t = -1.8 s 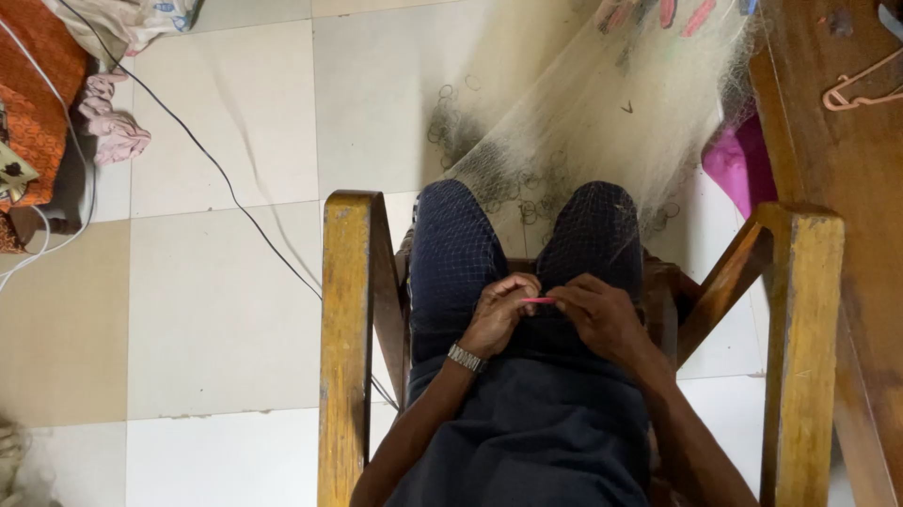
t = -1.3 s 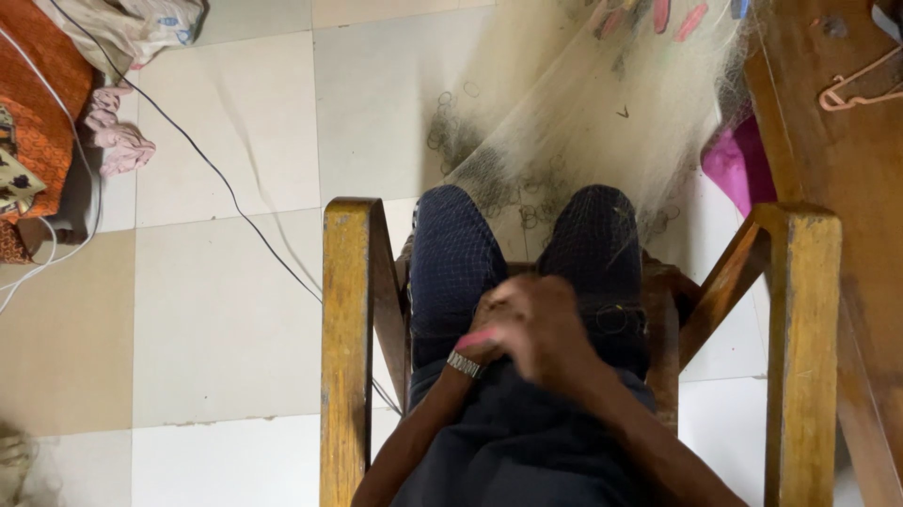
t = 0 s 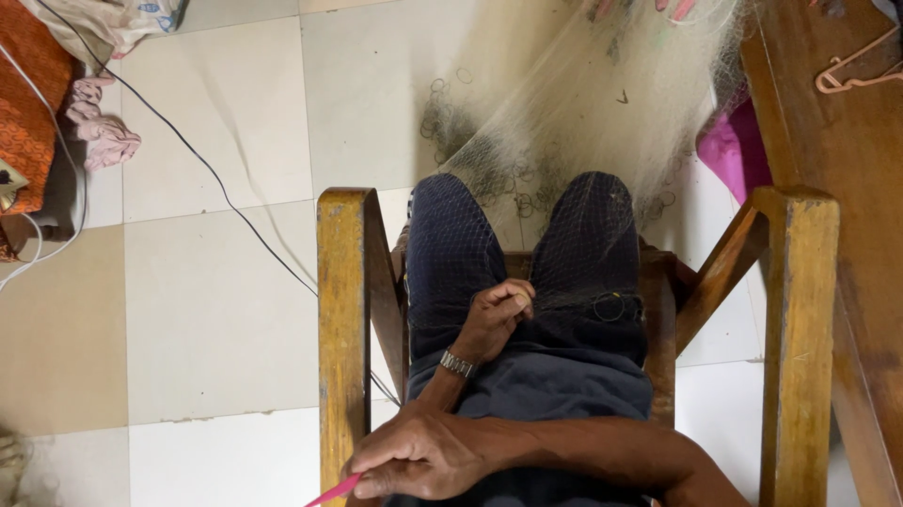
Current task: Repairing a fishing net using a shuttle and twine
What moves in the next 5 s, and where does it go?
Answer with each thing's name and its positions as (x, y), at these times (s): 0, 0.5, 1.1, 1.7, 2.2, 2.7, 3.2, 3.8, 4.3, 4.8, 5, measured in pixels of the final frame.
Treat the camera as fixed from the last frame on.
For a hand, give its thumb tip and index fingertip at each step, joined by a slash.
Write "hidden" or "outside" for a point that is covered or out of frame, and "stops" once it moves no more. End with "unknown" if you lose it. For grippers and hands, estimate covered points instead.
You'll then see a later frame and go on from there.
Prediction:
pink netting shuttle: (353, 482) (337, 439) (328, 443) (543, 240) (573, 290) (518, 287) (360, 492) (346, 448) (541, 320) (587, 298) (588, 298)
left hand: (526, 300)/(526, 311) (525, 300)/(527, 312) (526, 310)/(529, 305) (511, 288)/(524, 301) (511, 284)/(528, 297) (512, 292)/(517, 300) (514, 290)/(531, 303) (535, 309)/(539, 305) (529, 294)/(536, 289) stops
right hand: (358, 492)/(349, 494) (340, 452)/(330, 447) (332, 456)/(318, 447) (536, 242)/(517, 241) (573, 290)/(559, 286) (509, 290)/(513, 289) (378, 486)/(377, 484) (358, 457)/(351, 457) (552, 326)/(540, 318) (575, 298)/(571, 299) (576, 296)/(572, 299)

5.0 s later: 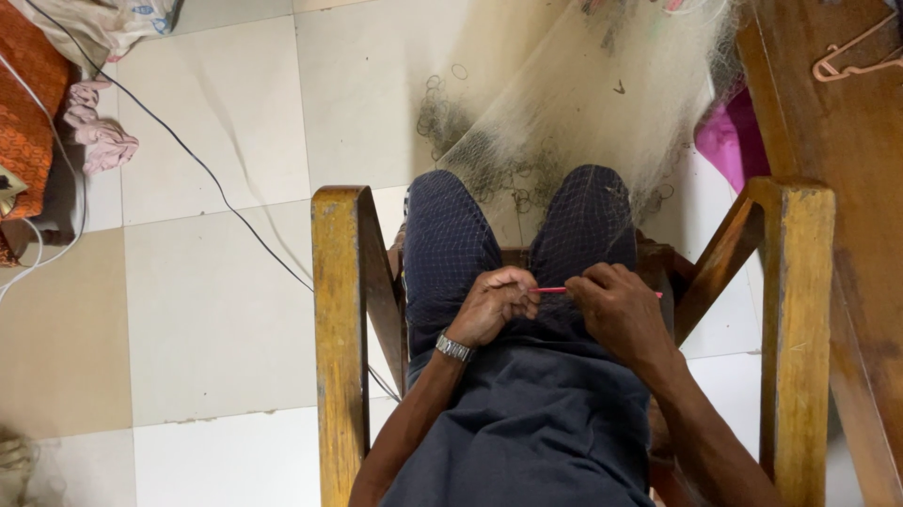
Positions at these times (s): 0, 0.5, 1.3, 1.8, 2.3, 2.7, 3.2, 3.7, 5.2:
pink netting shuttle: (584, 292) (530, 296) (344, 398) (330, 384) (304, 360) (432, 203) (364, 281) (463, 253) (578, 343)
left hand: (528, 289)/(534, 285) (521, 300)/(536, 277) (528, 308)/(530, 287) (523, 298)/(526, 283) (530, 300)/(528, 284) (529, 305)/(525, 295) (523, 309)/(516, 291) (523, 302)/(517, 289) (512, 303)/(516, 280)
right hand: (572, 290)/(569, 293) (517, 296)/(516, 295) (351, 375)/(336, 392) (338, 368)/(329, 383) (315, 356)/(286, 363) (423, 215)/(408, 200) (358, 283)/(332, 277) (457, 256)/(436, 249) (578, 350)/(574, 350)

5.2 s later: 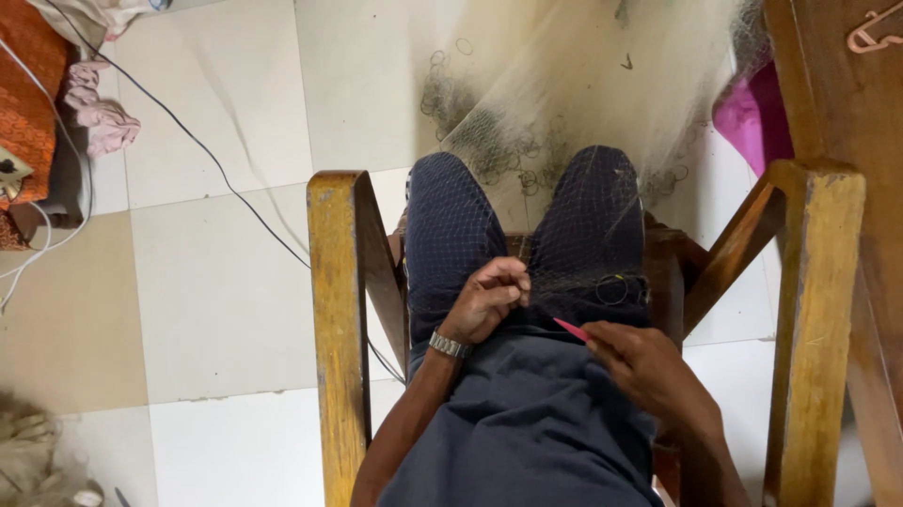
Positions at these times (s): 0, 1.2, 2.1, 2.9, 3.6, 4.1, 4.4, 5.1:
pink netting shuttle: (587, 337) (575, 283) (581, 280) stops
right hand: (586, 344)/(582, 343) (573, 288)/(564, 280) (575, 278)/(556, 274) (575, 277)/(553, 275) (580, 278)/(554, 272) (580, 275)/(557, 265) (579, 282)/(563, 276) (574, 275)/(566, 273)

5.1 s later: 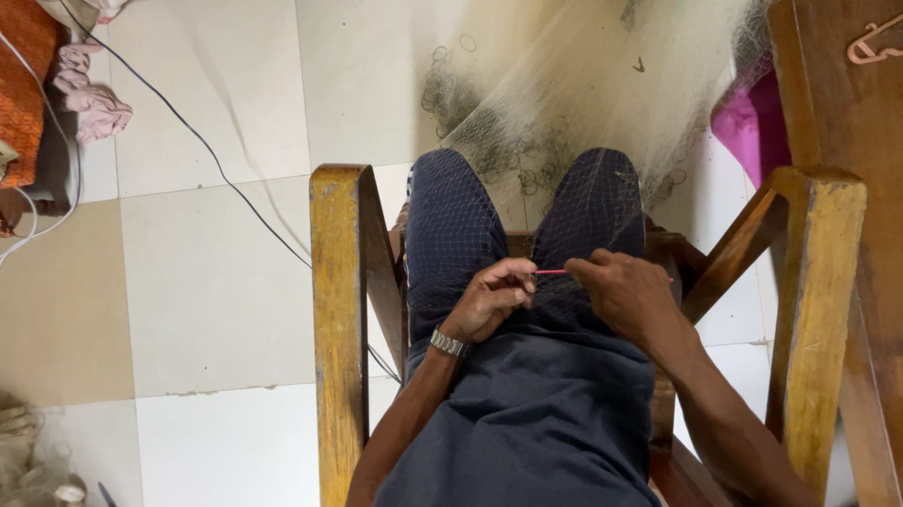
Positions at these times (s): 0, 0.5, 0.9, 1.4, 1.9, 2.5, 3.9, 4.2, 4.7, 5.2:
pink netting shuttle: (586, 273) (585, 273) (586, 274) (579, 291) (538, 315) (488, 449) (457, 461) (456, 461) (464, 448) (509, 313)
left hand: (525, 295)/(533, 264) (525, 297)/(533, 266) (524, 296)/(532, 265) (525, 294)/(532, 265) (525, 292)/(534, 264) (523, 292)/(537, 277) (521, 290)/(532, 268) (518, 287)/(531, 265) (522, 288)/(526, 266) (493, 259)/(528, 257)
right hand: (579, 274)/(570, 272) (577, 272)/(564, 271) (575, 275)/(562, 276) (568, 298)/(570, 307) (537, 331)/(521, 297) (486, 450)/(479, 448) (457, 464)/(450, 473) (459, 461)/(434, 465) (459, 450)/(445, 447) (518, 307)/(516, 308)

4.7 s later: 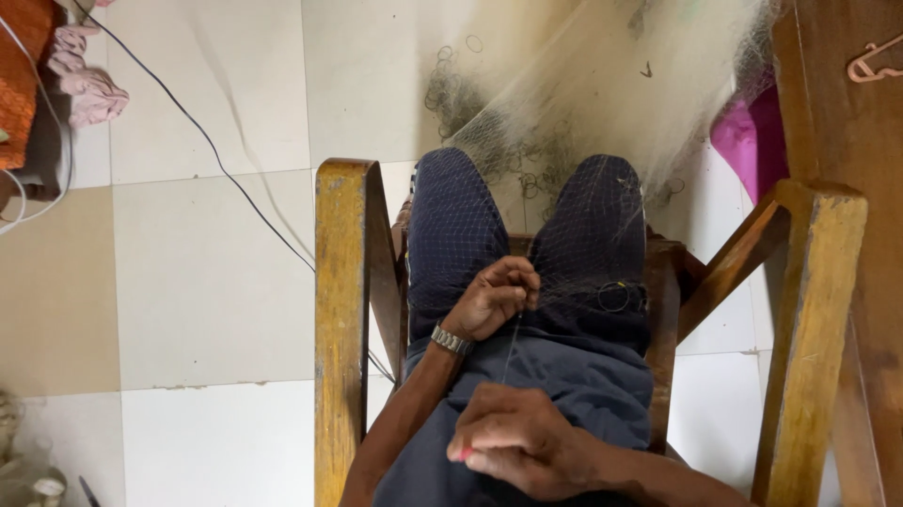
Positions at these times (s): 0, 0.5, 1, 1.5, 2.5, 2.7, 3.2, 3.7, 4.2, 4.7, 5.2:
pink netting shuttle: (470, 452) (512, 317) (486, 315) (490, 292) (472, 269) (474, 268) (488, 265) (502, 266) (774, 322) (428, 309) (254, 406)
left hand: (525, 292)/(530, 270) (496, 262)/(530, 261) (514, 290)/(534, 262) (503, 308)/(513, 267) (476, 267)/(497, 253) (480, 265)/(499, 253) (496, 263)/(516, 253) (518, 266)/(535, 260) (520, 280)/(527, 260) (536, 278)/(528, 256) (525, 275)/(514, 270)
right hand: (465, 454)/(450, 451) (521, 311)/(519, 312) (505, 295)/(506, 301) (514, 279)/(518, 288) (558, 284)/(551, 271) (556, 284)/(549, 271) (557, 285)/(549, 274) (551, 281)/(545, 280) (878, 358)/(869, 346) (432, 309)/(399, 304) (284, 416)/(238, 398)

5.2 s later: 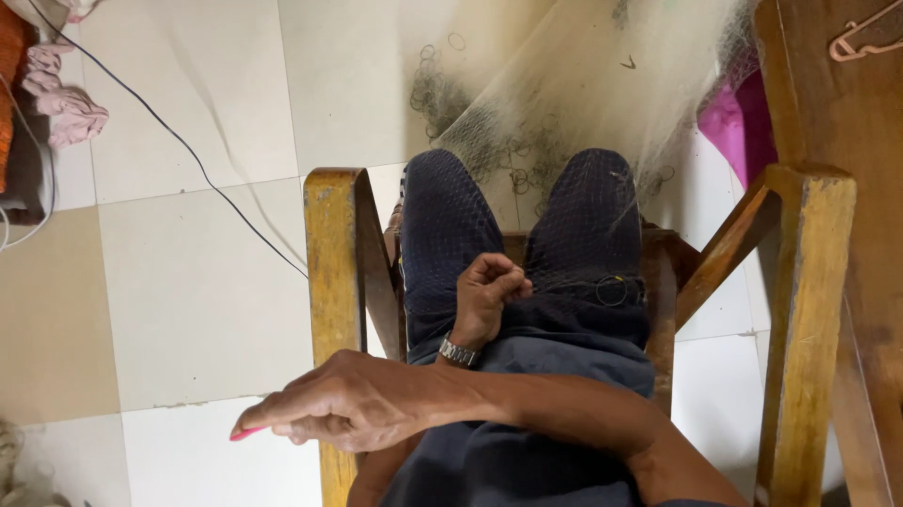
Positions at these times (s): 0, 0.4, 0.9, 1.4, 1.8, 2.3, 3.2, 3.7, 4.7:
pink netting shuttle: (254, 430) (256, 402) (261, 417) (243, 437) (267, 376) (267, 373) (278, 393) (278, 391) (289, 382)
left hand: (521, 274)/(510, 269) (516, 270)/(503, 267) (506, 265)/(489, 263) (537, 246)/(536, 219) (517, 287)/(508, 266) (526, 288)/(512, 270) (525, 277)/(509, 257) (528, 283)/(517, 279) (518, 285)/(512, 275)
right hand: (286, 437)/(237, 422) (287, 403)/(238, 391) (287, 420)/(239, 409) (276, 446)/(225, 433) (287, 383)/(245, 367) (279, 382)/(246, 367) (288, 402)/(255, 391) (289, 400)/(262, 395) (297, 392)/(273, 387)

